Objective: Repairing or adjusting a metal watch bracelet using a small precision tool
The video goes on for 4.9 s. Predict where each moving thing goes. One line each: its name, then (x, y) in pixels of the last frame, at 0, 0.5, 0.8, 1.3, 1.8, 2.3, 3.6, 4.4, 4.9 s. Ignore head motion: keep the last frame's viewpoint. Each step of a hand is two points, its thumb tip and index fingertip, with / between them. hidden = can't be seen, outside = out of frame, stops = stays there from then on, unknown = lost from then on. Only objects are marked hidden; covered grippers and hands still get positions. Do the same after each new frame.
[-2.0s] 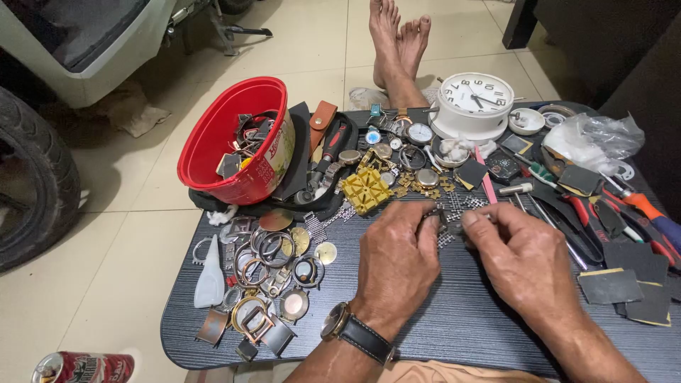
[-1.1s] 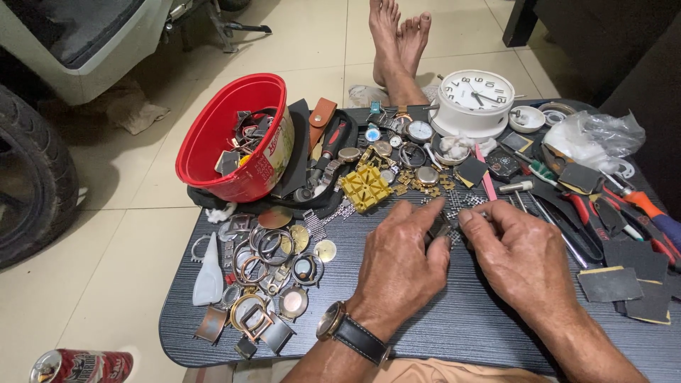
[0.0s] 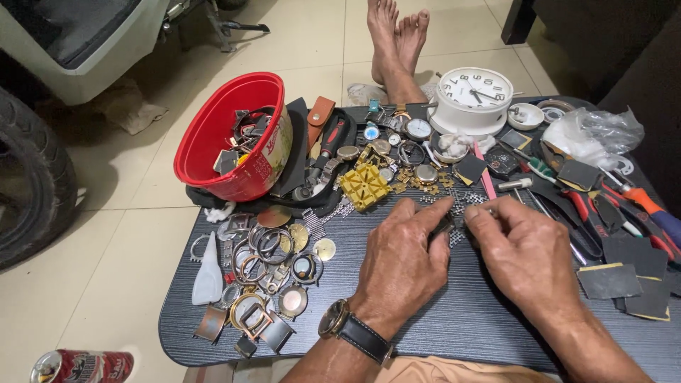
right hand: (475, 216)/(476, 221) (476, 215)/(476, 219) (473, 217)/(476, 223) (465, 225)/(469, 230) stops

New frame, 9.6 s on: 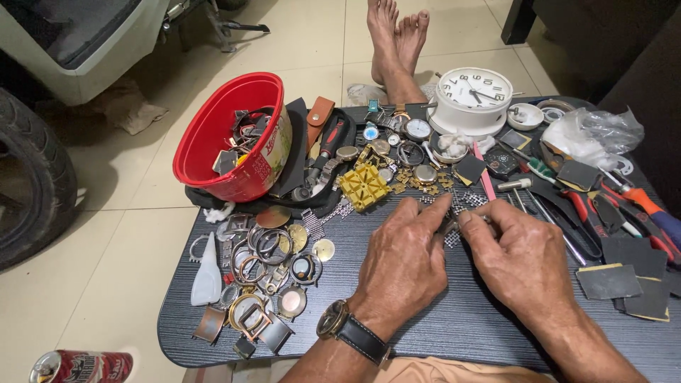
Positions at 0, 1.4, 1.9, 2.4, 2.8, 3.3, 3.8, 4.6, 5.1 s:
small thin precision tool: (483, 218) (483, 216) (488, 212) (489, 211) (489, 210) (498, 209) (490, 210) (485, 215) (485, 218)
right hand: (469, 223)/(473, 226) (468, 221)/(472, 228) (472, 215)/(476, 221) (474, 213)/(478, 218) (476, 212)/(479, 215) (484, 210)/(483, 216) (476, 214)/(477, 214) (471, 219)/(475, 225) (469, 223)/(473, 229)

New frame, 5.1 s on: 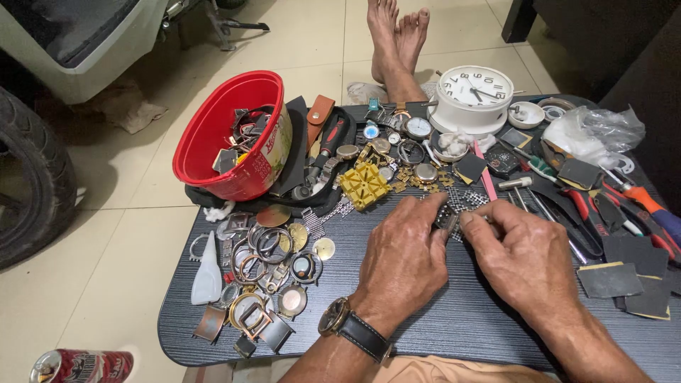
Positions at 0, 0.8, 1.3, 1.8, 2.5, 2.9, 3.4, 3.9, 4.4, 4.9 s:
small thin precision tool: (485, 217) (489, 219) (485, 220) (489, 217) (486, 218) (489, 219) (492, 218) (500, 213) (486, 217) (488, 215)
left hand: (438, 235)/(442, 197) (443, 232)/(442, 212) stops
right hand: (469, 222)/(473, 228) (474, 223)/(478, 223) (471, 225)/(473, 229) (474, 220)/(479, 224) (471, 221)/(476, 229) (473, 221)/(480, 225) (477, 220)/(483, 228) (485, 214)/(483, 220) (471, 221)/(475, 225) (473, 218)/(479, 224)

